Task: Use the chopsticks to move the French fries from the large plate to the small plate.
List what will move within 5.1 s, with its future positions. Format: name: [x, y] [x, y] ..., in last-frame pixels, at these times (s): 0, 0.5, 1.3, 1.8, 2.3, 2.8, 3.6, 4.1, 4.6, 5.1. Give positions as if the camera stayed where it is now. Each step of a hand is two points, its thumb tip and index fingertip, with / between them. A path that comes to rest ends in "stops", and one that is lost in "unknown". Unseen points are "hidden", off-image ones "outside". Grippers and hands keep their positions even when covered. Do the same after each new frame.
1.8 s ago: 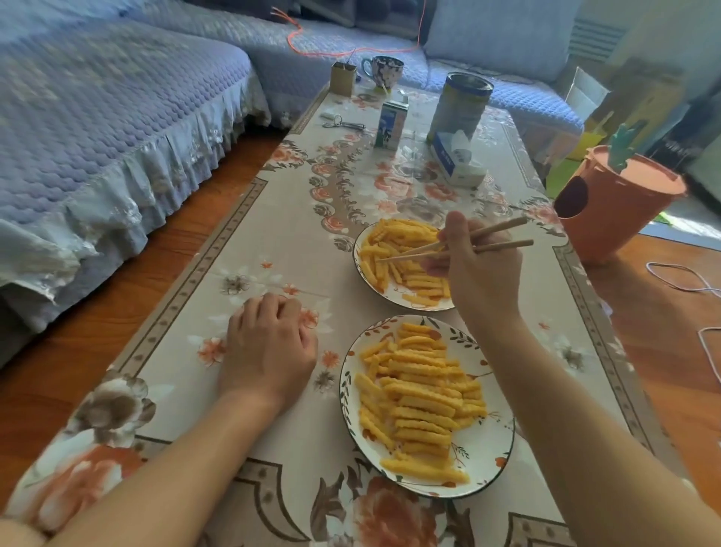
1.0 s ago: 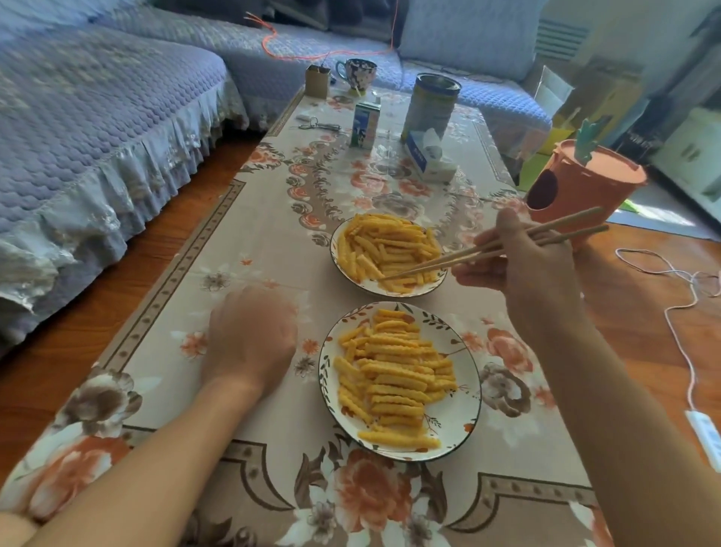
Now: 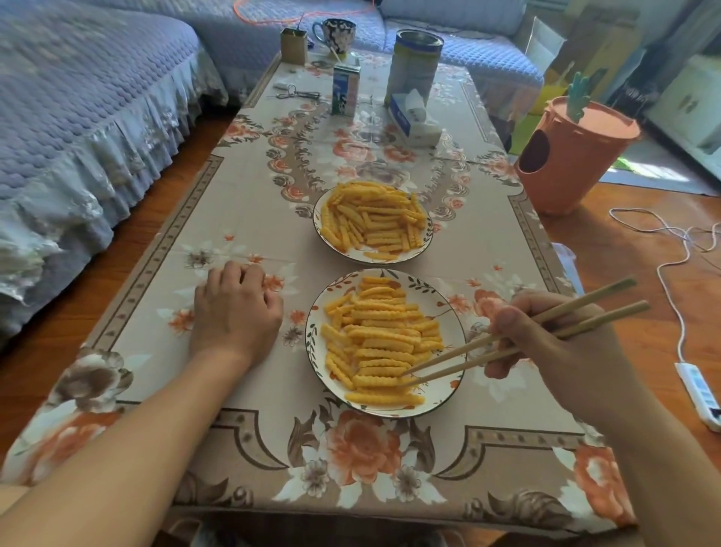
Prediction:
pair of wooden chopsticks: [524, 335] [513, 256] [475, 227] [527, 359] [469, 221] [443, 192] [523, 262] [434, 204] [424, 194] [511, 276]
short thick French fry: hidden hidden [351, 269] [374, 384] [381, 393] stops
small yellow French fry: hidden hidden hidden hidden hidden [375, 222] [421, 302] stops
right hand: [495, 300]/[492, 325] [507, 214]/[481, 240] [477, 184]/[454, 223] [493, 324]/[485, 344] [467, 190]/[448, 210] [444, 159]/[426, 186] [511, 227]/[496, 250] [430, 174]/[416, 196] [421, 161]/[407, 187] [511, 237]/[484, 267]

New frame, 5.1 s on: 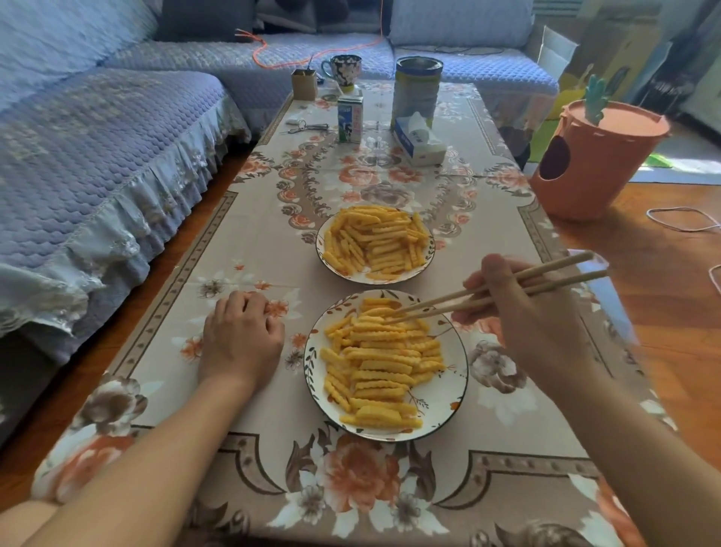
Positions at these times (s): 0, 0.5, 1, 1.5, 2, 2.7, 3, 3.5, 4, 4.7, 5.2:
pair of wooden chopsticks: [496, 292] [486, 294] [449, 205] [416, 205] [410, 215] [432, 210] [445, 196] [451, 202] [443, 205] [429, 213] [426, 206]
golden crinkle-cut fry: hidden hidden hidden hidden [340, 260] [380, 306] stops
thick crinkle-cut fry: hidden hidden hidden hidden hidden hidden hidden hidden [389, 241] [378, 304] [377, 305]
left hand: [267, 319]/[262, 311] [264, 319]/[260, 310] [272, 306]/[267, 304] [267, 276]/[262, 274] [268, 276]/[261, 273] [268, 278]/[262, 274] [271, 279]/[264, 275] [288, 289]/[274, 270] stops
right hand: [491, 253]/[469, 284] [474, 258]/[457, 283] [443, 184]/[431, 197] [402, 179]/[390, 206] [397, 188]/[388, 216] [405, 189]/[413, 219] [432, 168]/[417, 194] [438, 175]/[429, 199] [428, 180]/[420, 209] [402, 194]/[409, 221] [407, 182]/[398, 205]

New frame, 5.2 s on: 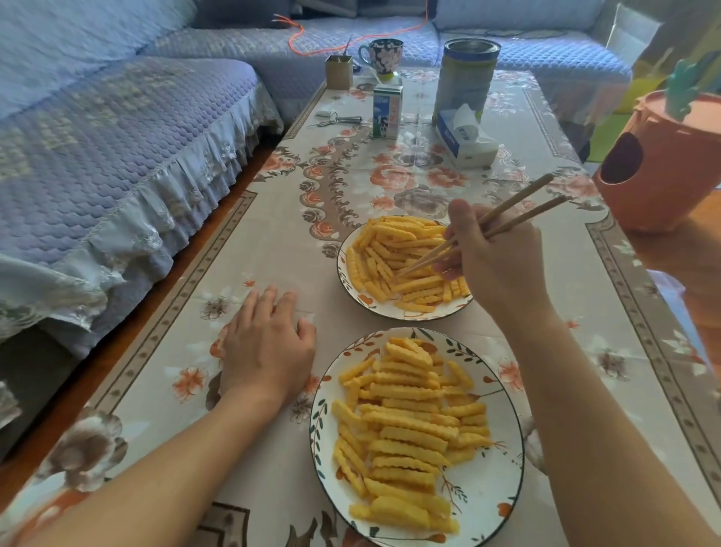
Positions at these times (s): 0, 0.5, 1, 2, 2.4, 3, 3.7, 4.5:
pair of wooden chopsticks: [480, 231] [488, 226] [461, 250] [454, 247] [456, 257] [475, 232] [447, 247] [456, 245]
short crinkle-cut fry: hidden [377, 292] [358, 364] stops
yellow crinkle-cut fry: hidden hidden hidden [382, 293] [358, 362] [364, 373] stops
right hand: [456, 198]/[443, 229] [471, 185]/[450, 230] [414, 231]/[421, 264] [425, 219]/[423, 252] [425, 218]/[424, 265] [451, 200]/[434, 232] [427, 216]/[414, 242] [437, 212]/[425, 246]

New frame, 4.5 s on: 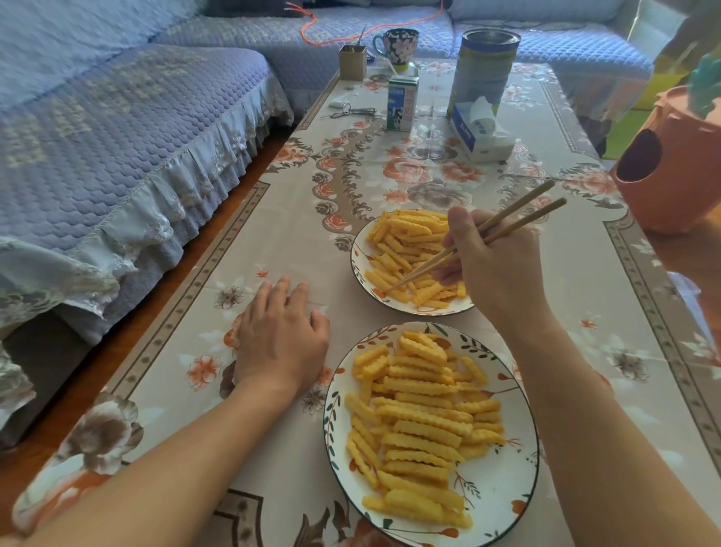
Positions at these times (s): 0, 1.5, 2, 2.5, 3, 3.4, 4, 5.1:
pair of wooden chopsticks: [475, 240] [476, 240] [464, 269] [511, 221] [482, 238] [480, 234] [477, 373] [499, 243]
curved crinkle-cut fry: hidden [387, 278] [366, 386] stops
left hand: [314, 309]/[300, 279] [313, 310]/[300, 281] [313, 310]/[299, 282] [313, 310]/[300, 282] [314, 310]/[300, 281] [313, 310]/[300, 281] [304, 315]/[298, 291] [292, 355]/[295, 325]
right hand: [457, 206]/[443, 240] [454, 208]/[447, 241] [436, 222]/[436, 273] [478, 190]/[469, 220] [465, 203]/[445, 234] [471, 199]/[448, 231] [439, 329]/[432, 371] [486, 203]/[458, 239]

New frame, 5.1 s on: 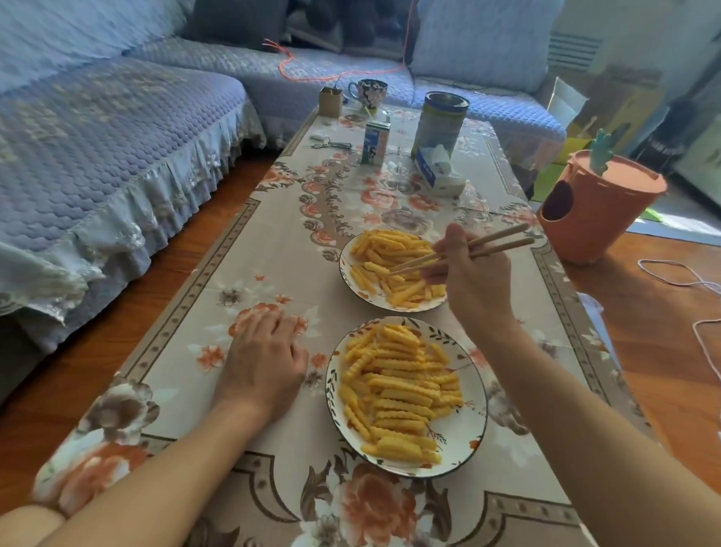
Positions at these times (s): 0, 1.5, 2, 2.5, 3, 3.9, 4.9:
pair of wooden chopsticks: [462, 253] [438, 249] [506, 264] [566, 357] [586, 343] [493, 253] [588, 316]
ridged yellow French fry: hidden [385, 282] [393, 291] [450, 428] stops
right hand: [453, 225]/[433, 250] [424, 225]/[410, 255] [506, 231]/[476, 266] [549, 313]/[536, 359] [569, 304]/[553, 339] [486, 225]/[469, 249] [563, 289]/[550, 310]

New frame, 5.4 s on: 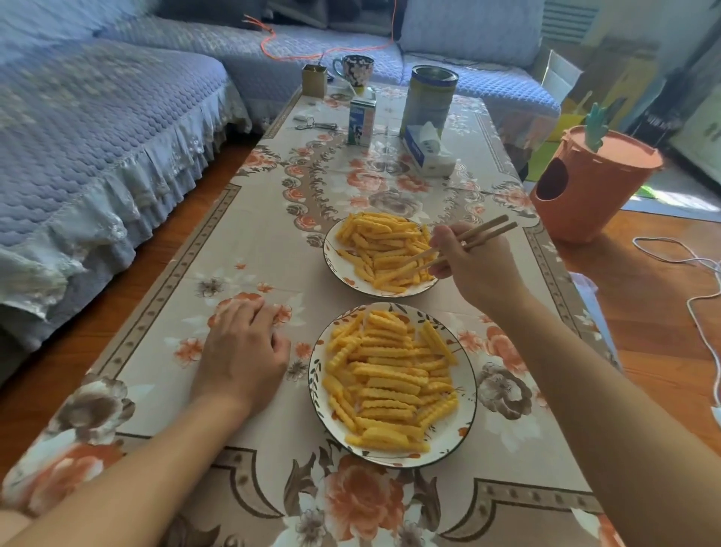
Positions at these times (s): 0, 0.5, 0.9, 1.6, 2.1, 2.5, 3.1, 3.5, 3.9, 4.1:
pair of wooden chopsticks: [453, 247] [531, 262] [491, 314] [466, 250] [463, 228] [481, 289] [469, 250] [463, 241] [464, 245] [449, 243]
straight golden French fry: [391, 276] [404, 316] [386, 362] hidden hidden hidden hidden hidden hidden hidden
right hand: [441, 225]/[431, 245] [514, 221]/[491, 264] [460, 282]/[450, 311] [450, 226]/[437, 244] [452, 199]/[439, 230] [459, 254]/[448, 290] [447, 227]/[439, 246] [451, 214]/[439, 243] [445, 221]/[441, 241] [438, 214]/[433, 244]

